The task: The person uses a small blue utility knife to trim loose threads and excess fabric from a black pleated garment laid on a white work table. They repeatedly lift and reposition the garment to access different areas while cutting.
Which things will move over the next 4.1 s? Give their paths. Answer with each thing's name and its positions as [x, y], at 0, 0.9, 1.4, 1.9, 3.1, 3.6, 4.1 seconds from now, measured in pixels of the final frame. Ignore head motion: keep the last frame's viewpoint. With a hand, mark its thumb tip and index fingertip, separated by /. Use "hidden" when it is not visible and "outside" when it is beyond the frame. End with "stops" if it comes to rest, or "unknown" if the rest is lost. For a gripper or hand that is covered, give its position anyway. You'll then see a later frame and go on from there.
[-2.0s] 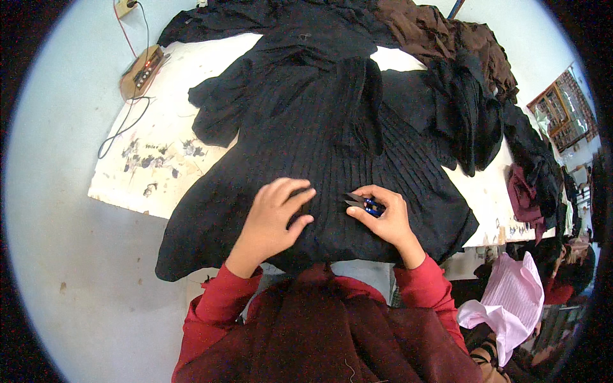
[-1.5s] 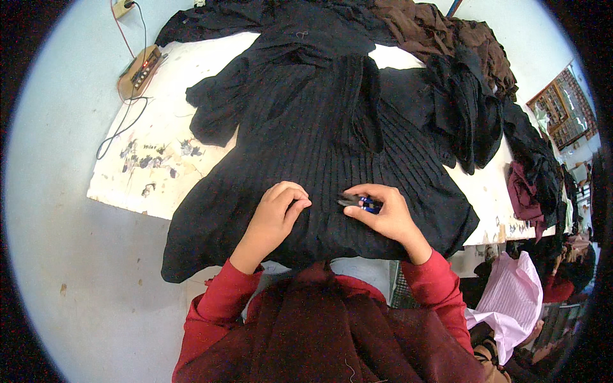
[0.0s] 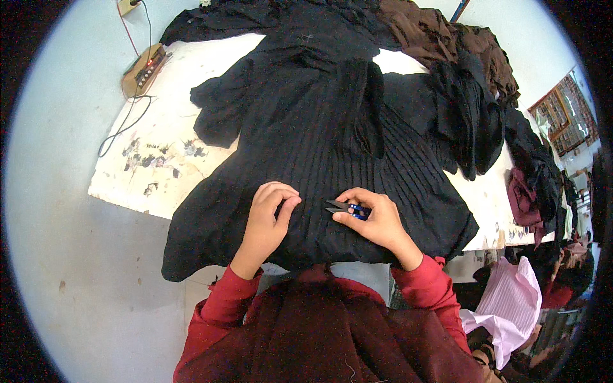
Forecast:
small blue thread snips: [349, 209] [328, 215] [359, 206] [372, 205] [343, 218] [343, 218] [332, 220]
black pleated garment: [322, 169] [322, 169] [325, 170] [340, 172] stops
left hand: [300, 204]/[296, 201] [305, 206]/[300, 207] [284, 197]/[281, 185] [315, 215]/[311, 214] [301, 214]/[302, 209] stops
right hand: [334, 217]/[341, 201] [313, 221]/[320, 210] [341, 214]/[351, 199] [357, 213]/[362, 198] [329, 229]/[331, 208] [329, 225]/[336, 210] [321, 224]/[330, 215]

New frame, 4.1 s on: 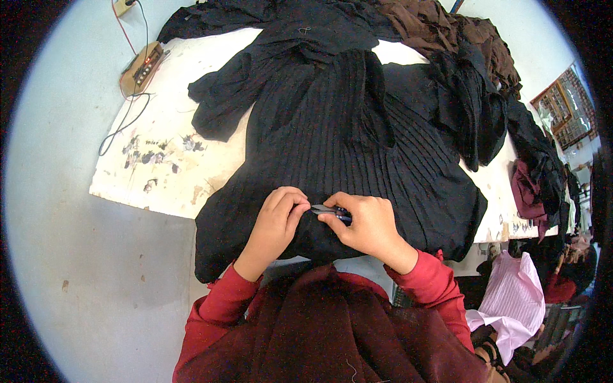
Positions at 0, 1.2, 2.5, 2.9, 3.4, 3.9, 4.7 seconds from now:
small blue thread snips: [332, 213] [333, 208] [319, 212] [330, 202] [305, 211] [349, 199] [398, 183]
black pleated garment: [338, 166] [335, 168] [334, 170] [334, 171] [333, 171] [337, 170] [373, 164]
left hand: [305, 206]/[303, 202] [289, 191]/[289, 192] [290, 199]/[287, 198] [282, 211]/[277, 208] [275, 202]/[271, 203] [265, 199]/[265, 196] [334, 211]/[328, 202]
right hand: [321, 216]/[331, 208] [318, 210]/[327, 201] [307, 217]/[313, 207] [314, 207]/[322, 192] [293, 216]/[300, 206] [335, 205]/[347, 187] [383, 194]/[392, 167]

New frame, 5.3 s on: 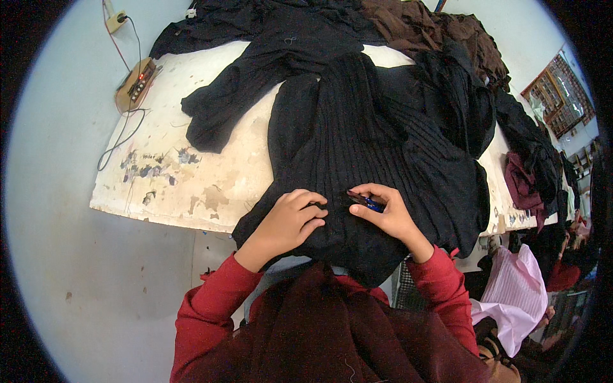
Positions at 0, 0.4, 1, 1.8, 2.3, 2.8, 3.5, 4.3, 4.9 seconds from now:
small blue thread snips: [366, 202] [363, 204] [338, 213] [343, 206] [345, 210] [351, 221] [341, 233] [340, 230] [331, 241]
black pleated garment: [360, 167] [359, 167] [359, 168] [356, 166] [355, 169] [351, 171] stops
left hand: [320, 222]/[324, 211] [314, 207]/[312, 206] [316, 203]/[313, 204] [291, 199]/[291, 200] [303, 221]/[299, 216] [269, 210]/[251, 185] [268, 199]/[273, 199] [275, 206]/[278, 195] [276, 214]/[278, 197]
right hand: [351, 211]/[352, 195] [347, 215]/[348, 197] [326, 218]/[332, 208] [329, 216]/[335, 199] [328, 218]/[334, 201] [329, 229]/[332, 209] [327, 246]/[328, 215] [324, 240]/[327, 222] [311, 248]/[308, 215]

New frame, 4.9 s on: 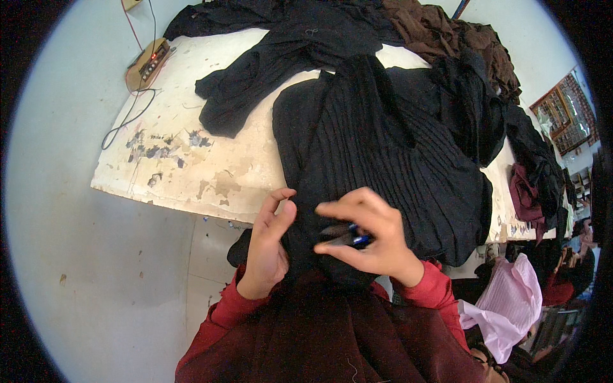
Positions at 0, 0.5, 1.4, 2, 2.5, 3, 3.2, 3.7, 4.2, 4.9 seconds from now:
small blue thread snips: [349, 236] [353, 229] [367, 230] [361, 230] [350, 237] [348, 239] [382, 247] [347, 219] [345, 233] [357, 213]
left hand: [292, 205]/[294, 187] [306, 210]/[301, 191] [298, 217]/[296, 194] [303, 214]/[302, 191] [304, 217]/[301, 185] [313, 226]/[305, 190] [314, 222]/[307, 195] [310, 232]/[298, 213] [296, 226]/[301, 223] [303, 223]/[307, 215]
right hand: [326, 241]/[327, 208] [338, 238]/[343, 220] [346, 241]/[353, 218] [341, 240]/[347, 221] [337, 246]/[342, 228] [337, 248]/[339, 229] [340, 250]/[337, 230] [310, 229]/[309, 221] [329, 244]/[331, 220] [335, 222]/[323, 203]

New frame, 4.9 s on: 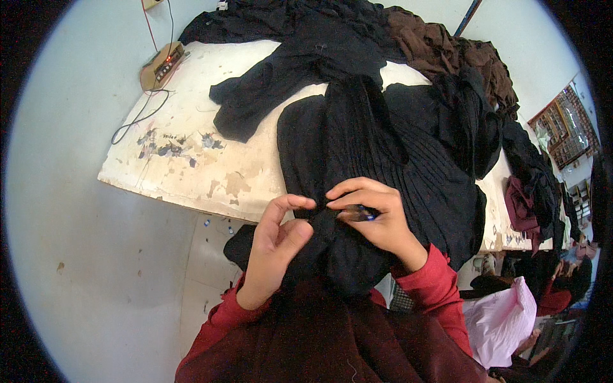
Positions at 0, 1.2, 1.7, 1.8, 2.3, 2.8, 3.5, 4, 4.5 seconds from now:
small blue thread snips: [360, 214] [367, 244] [395, 214] [396, 205] [365, 180] [497, 145] [409, 198] [343, 256] [390, 210]
black pleated garment: [370, 178] [373, 186] [369, 186] [372, 186] [368, 187] [360, 158] [348, 171] [354, 170] [349, 169]
left hand: [311, 220]/[315, 213] [313, 220]/[326, 231] [315, 225]/[329, 232] [321, 229]/[333, 235] [306, 217]/[293, 204] [224, 110]/[229, 112] [273, 176]/[259, 160] [285, 175]/[300, 181] [302, 192]/[300, 182]
right hand: [339, 222]/[330, 203] [350, 253]/[355, 232] [369, 227]/[374, 197] [369, 210]/[373, 163] [358, 179]/[367, 172] [484, 119]/[484, 120] [394, 202]/[404, 177] [329, 257]/[322, 236] [372, 216]/[380, 185]

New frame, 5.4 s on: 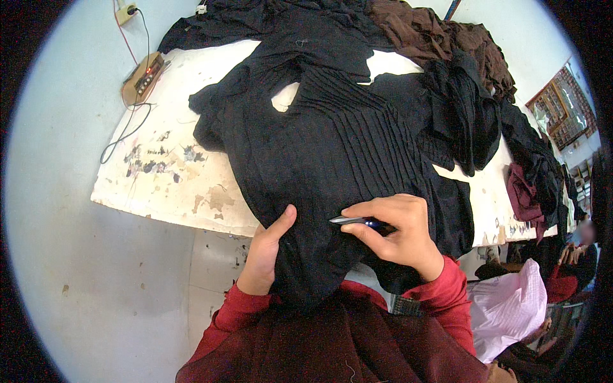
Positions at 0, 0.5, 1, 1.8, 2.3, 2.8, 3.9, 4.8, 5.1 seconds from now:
small blue thread snips: [360, 221] [401, 201] [357, 248] [364, 231] [363, 255] [380, 185] [364, 227] [353, 248] [356, 247]
black pleated garment: [330, 174] [329, 175] [329, 178] [329, 177] [327, 179] [324, 180] stops
left hand: [290, 205]/[301, 196] [301, 223]/[298, 197] [306, 224]/[308, 205] [311, 222]/[330, 216] [305, 231]/[308, 206] [311, 232]/[297, 198] [306, 230]/[307, 205] [301, 232]/[301, 207] [308, 233]/[309, 207]
right hand: [348, 227]/[350, 210] [361, 200]/[362, 187] [333, 233]/[338, 225] [347, 238]/[355, 220] [340, 250]/[329, 225] [352, 193]/[366, 160] [338, 242]/[346, 195] [337, 258]/[342, 241] [337, 258]/[341, 238]

